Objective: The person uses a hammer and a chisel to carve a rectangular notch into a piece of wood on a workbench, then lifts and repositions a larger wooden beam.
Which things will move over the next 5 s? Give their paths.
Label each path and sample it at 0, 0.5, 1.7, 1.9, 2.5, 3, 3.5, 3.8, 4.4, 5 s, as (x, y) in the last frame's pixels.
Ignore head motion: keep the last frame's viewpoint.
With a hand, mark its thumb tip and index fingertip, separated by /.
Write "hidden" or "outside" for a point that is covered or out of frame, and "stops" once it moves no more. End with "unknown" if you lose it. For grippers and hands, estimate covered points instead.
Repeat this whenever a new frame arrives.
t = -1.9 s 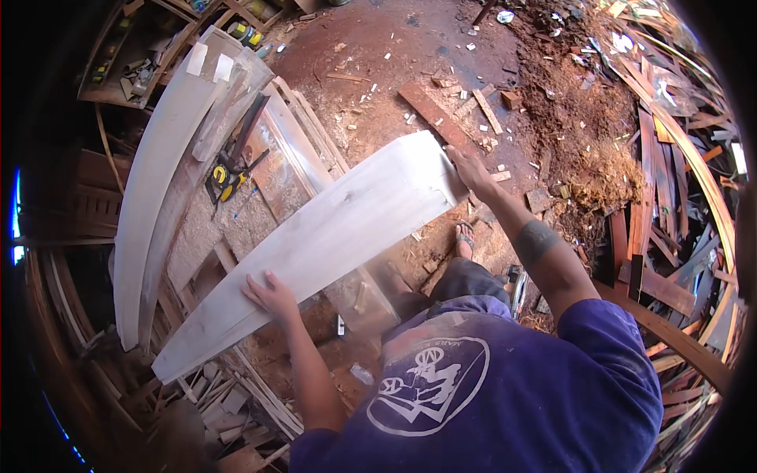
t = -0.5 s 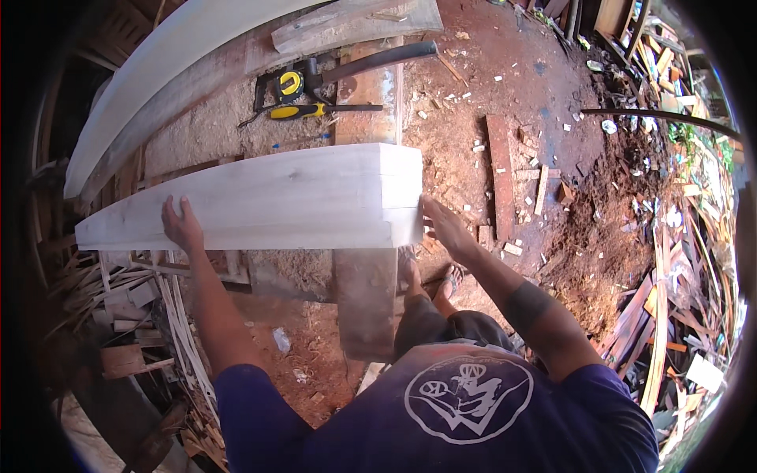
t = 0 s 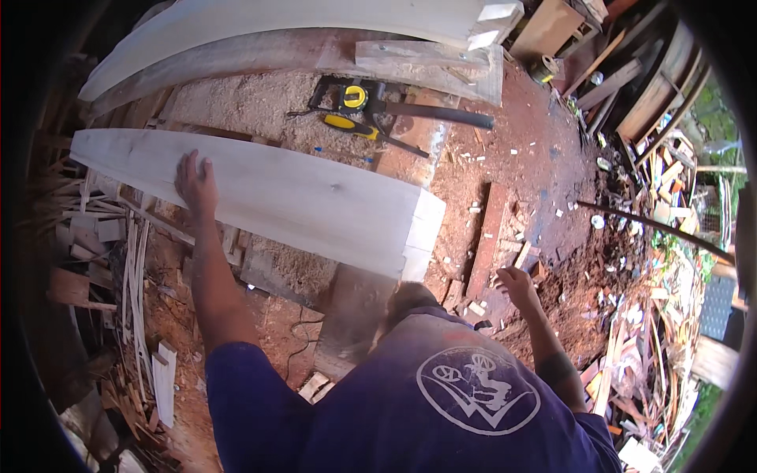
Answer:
chisel with yellow and black handle: (369, 132) (365, 132) (427, 285) (353, 293) (352, 197) (327, 211) (337, 203) (340, 199) (369, 192) (364, 196)
claw hammer with wooden handle: (426, 111) (426, 111) (426, 111) (426, 111) (472, 141) (530, 203) (530, 209) (531, 206) (581, 189) (656, 187)
left hand: (207, 161)/(195, 151) (249, 156)/(240, 143) (451, 283)/(445, 274) (392, 274)/(384, 268) (390, 203)/(366, 190) (381, 208)/(374, 205) (384, 207)/(376, 205) (387, 207)/(379, 205) (397, 203)/(389, 202) (398, 205)/(386, 203)
right hand: (499, 271)/(495, 275) (380, 140)/(386, 132) (479, 268)/(466, 261) (437, 138)/(438, 111) (466, 152)/(462, 153) (520, 211)/(520, 215) (521, 216)/(519, 218) (521, 212)/(520, 216) (569, 206)/(562, 176) (622, 230)/(607, 185)

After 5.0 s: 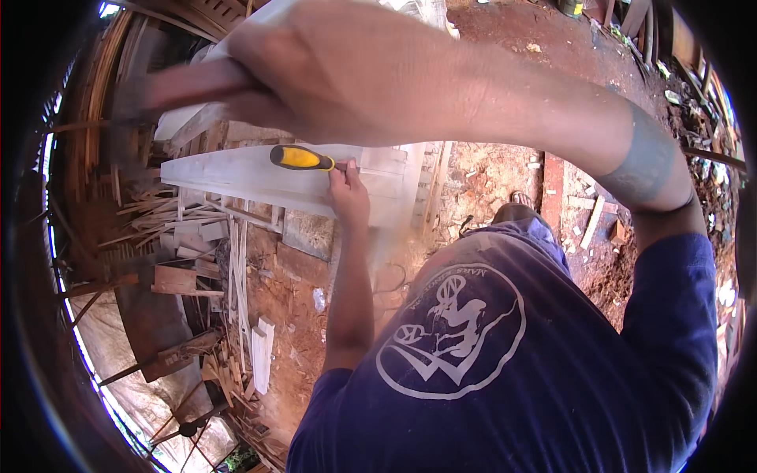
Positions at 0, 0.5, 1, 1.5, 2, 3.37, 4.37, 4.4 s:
chisel with yellow and black handle: (319, 162) (321, 163) (322, 164) (348, 140) (415, 184) (305, 160) stops
claw hammer with wooden handle: (225, 80) (135, 81) (409, 77) (517, 157) (544, 237) (515, 188) (506, 182) (505, 183)
left hand: (352, 163)/(348, 163) (351, 168)/(349, 171) (344, 156)/(337, 151) (367, 136)/(364, 146) (425, 181)/(413, 192) (321, 138)/(320, 164) stops
right hand: (265, 117)/(289, 83) (241, 116)/(235, 86) (400, 91)/(422, 87) (515, 135)/(517, 155) (555, 211)/(544, 231) (516, 165)/(511, 182) (504, 159)/(502, 177) (504, 159)/(502, 177)

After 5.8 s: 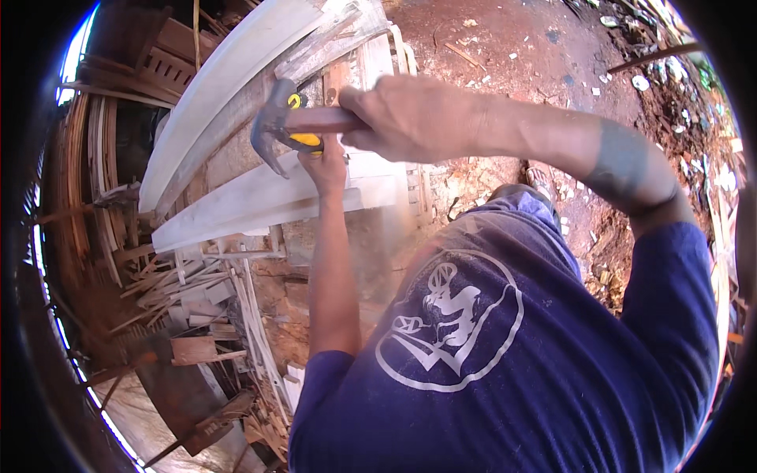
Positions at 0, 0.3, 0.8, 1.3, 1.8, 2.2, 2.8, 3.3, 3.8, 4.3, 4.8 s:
chisel with yellow and black handle: (311, 144) (310, 145) (314, 144) (282, 173) (293, 166) (295, 168) (307, 163) (311, 162) (314, 162) (318, 161) (299, 121)
claw hammer with wooden handle: (341, 119) (267, 80) (347, 112) (449, 67) (455, 69) (449, 69) (302, 50) (163, 55) (353, 142) (371, 98) (450, 69)
left hand: (327, 127)/(333, 145) (326, 126)/(330, 144) (329, 127)/(329, 140) (295, 150)/(306, 173) (308, 142)/(308, 165) (308, 143)/(308, 168) (323, 139)/(322, 161) (332, 152)/(330, 141) (327, 151)/(320, 143) (337, 141)/(331, 164) (316, 111)/(313, 131)
right hand: (326, 126)/(341, 93) (291, 92)/(295, 52) (347, 131)/(366, 104) (438, 78)/(452, 81) (436, 76)/(448, 82) (430, 76)/(445, 86) (324, 90)/(340, 59) (246, 108)/(261, 59) (332, 150)/(334, 114) (382, 117)/(400, 106) (438, 80)/(451, 81)

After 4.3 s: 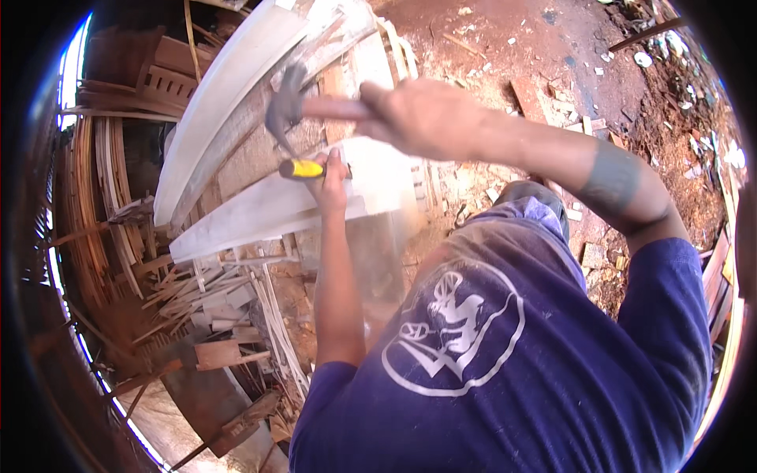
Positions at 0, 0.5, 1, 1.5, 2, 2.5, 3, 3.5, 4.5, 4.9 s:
chisel with yellow and black handle: (317, 170) (295, 133) (298, 183) (298, 181) (298, 181) (302, 182) (303, 178) (305, 181) (303, 156) (302, 181)
claw hammer with wooden handle: (352, 110) (427, 71) (410, 83) (416, 82) (407, 84) (392, 94) (170, 105) (213, 157) (403, 62) (411, 65)
left hand: (334, 149)/(330, 171) (310, 121)/(310, 141) (312, 157)/(313, 182) (312, 158)/(313, 181) (310, 157)/(314, 181) (318, 158)/(317, 182) (319, 159)/(319, 177) (322, 158)/(324, 175) (321, 136)/(316, 159) (317, 156)/(315, 181)
right hand: (364, 128)/(384, 113) (414, 85)/(432, 81) (391, 97)/(415, 92) (395, 96)/(418, 91) (388, 99)/(409, 87) (377, 110)/(399, 102) (222, 140)/(258, 98) (249, 168)/(252, 125) (366, 82)/(384, 52) (386, 78)/(407, 82)

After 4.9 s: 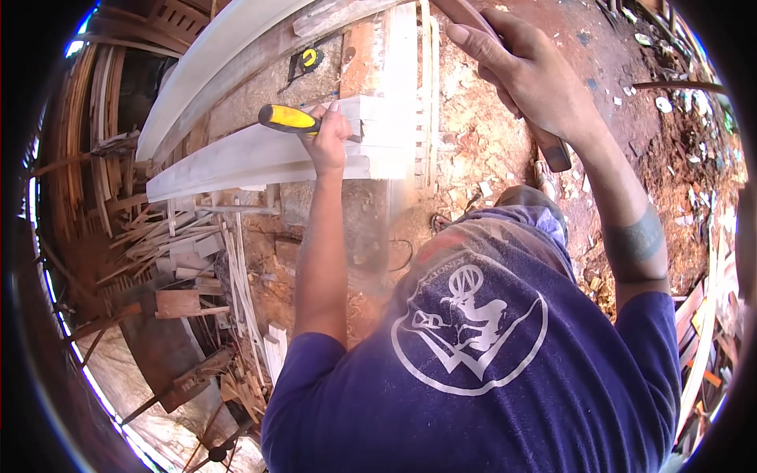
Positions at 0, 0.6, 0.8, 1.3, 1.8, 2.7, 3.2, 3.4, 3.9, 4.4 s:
chisel with yellow and black handle: (311, 125) (316, 125) (316, 126) (324, 127) (322, 130) (336, 101) (462, 150) (456, 142) (444, 126) (442, 114)
claw hammer with wooden handle: (483, 30) (467, 26) (460, 30) (370, 14) (417, 27) (470, 50) (570, 182) (573, 202) (580, 200) (520, 178)
left hand: (333, 102)/(325, 128) (337, 106)/(327, 130) (339, 106)/(327, 130) (350, 109)/(337, 133) (349, 111)/(337, 134) (362, 92)/(351, 115) (455, 153)/(458, 147) (449, 147)/(456, 134) (439, 135)/(446, 120) (439, 121)/(439, 108)
right hand: (459, 31)/(467, 46) (444, 29)/(458, 47) (437, 38)/(450, 46) (360, 45)/(383, 12) (300, 55)/(300, 23) (450, 57)/(470, 66) (558, 169)/(559, 184) (560, 192)/(561, 205) (572, 191)/(570, 202) (517, 192)/(517, 192)

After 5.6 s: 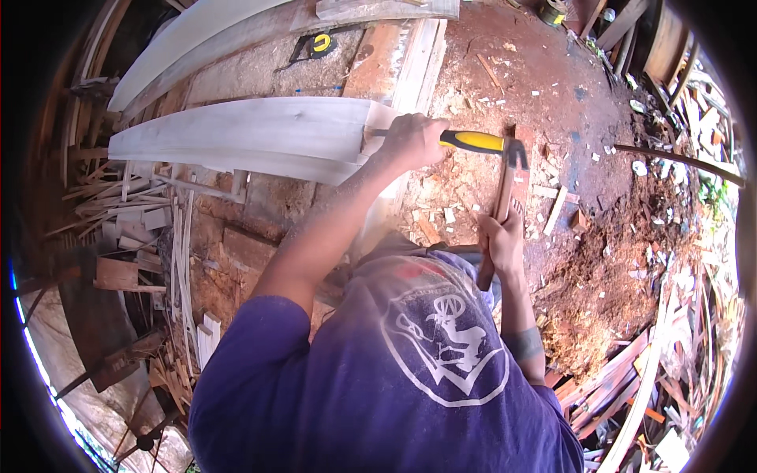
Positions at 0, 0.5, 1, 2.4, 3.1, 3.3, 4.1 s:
chisel with yellow and black handle: (445, 138) (448, 135) (417, 125) (442, 150) (445, 148) (441, 157) (446, 174)
claw hammer with wooden handle: (500, 210) (553, 247) (566, 289) (504, 216) (542, 241) (551, 242) (553, 253)
left hand: (442, 151)/(441, 134) (444, 146)/(447, 136) (431, 138)/(435, 130) (438, 157)/(441, 146) (437, 153)/(437, 146) (440, 165)/(438, 158) (437, 181)/(444, 169)
right hand: (491, 219)/(493, 220) (535, 247)/(539, 251) (552, 284)/(556, 287) (512, 231)/(512, 234) (525, 243)/(528, 239) (534, 237)/(538, 242) (539, 251)/(544, 255)

